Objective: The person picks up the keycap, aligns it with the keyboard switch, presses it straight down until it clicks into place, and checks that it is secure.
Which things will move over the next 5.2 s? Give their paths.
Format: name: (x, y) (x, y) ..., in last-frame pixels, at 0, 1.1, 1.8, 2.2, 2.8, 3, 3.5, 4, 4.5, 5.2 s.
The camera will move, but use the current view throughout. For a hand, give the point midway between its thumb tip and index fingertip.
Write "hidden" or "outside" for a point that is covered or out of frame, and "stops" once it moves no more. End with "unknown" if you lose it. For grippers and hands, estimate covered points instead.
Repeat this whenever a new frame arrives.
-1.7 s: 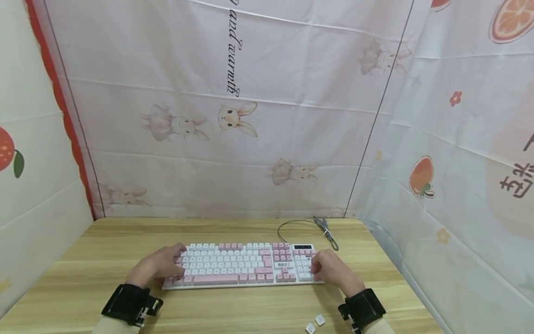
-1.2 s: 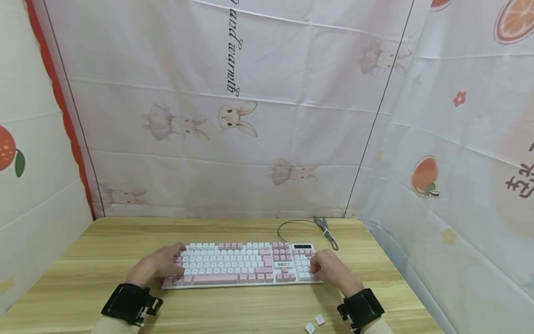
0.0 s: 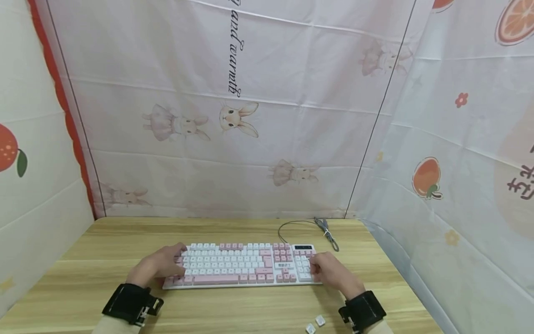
white keycap: (320, 321) (320, 321) (320, 321) (320, 321) (320, 321) (319, 320) (319, 317) (317, 297) (316, 290) (317, 274)
right hand: (312, 275) (310, 277) (307, 291) (307, 297) (312, 319) (312, 320) (313, 318) (310, 299) (307, 292) (309, 278)

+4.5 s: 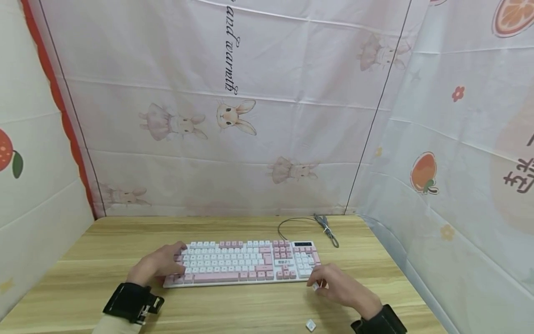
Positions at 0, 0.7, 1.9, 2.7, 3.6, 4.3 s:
white keycap: (316, 287) (317, 270) (315, 256) (314, 254) (313, 253) hidden
right hand: (307, 289) (308, 274) (309, 257) (304, 254) stops

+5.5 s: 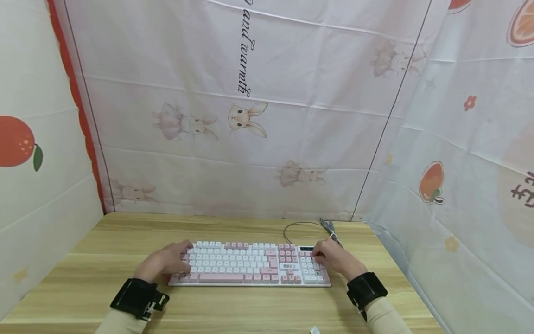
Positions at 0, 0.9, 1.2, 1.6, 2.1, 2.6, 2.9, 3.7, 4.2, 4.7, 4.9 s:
white keycap: (315, 330) (315, 330) (315, 330) (315, 330) (315, 330) (315, 330) (313, 330) (311, 299) (311, 292) (313, 283) (314, 278)
right hand: (310, 257) (310, 258) (313, 260) (312, 264) (309, 293) (305, 326) (305, 332) (302, 303) (303, 293) (304, 285) (307, 280)

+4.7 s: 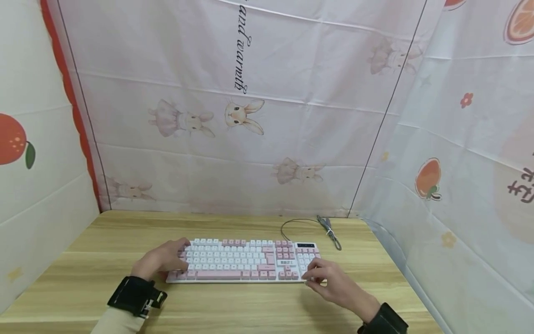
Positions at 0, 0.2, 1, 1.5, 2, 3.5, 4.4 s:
white keycap: (310, 279) (311, 274) (308, 265) hidden hidden hidden hidden
right hand: (301, 281) (304, 276) (301, 266) (292, 272) (292, 269) (310, 268) (311, 268)

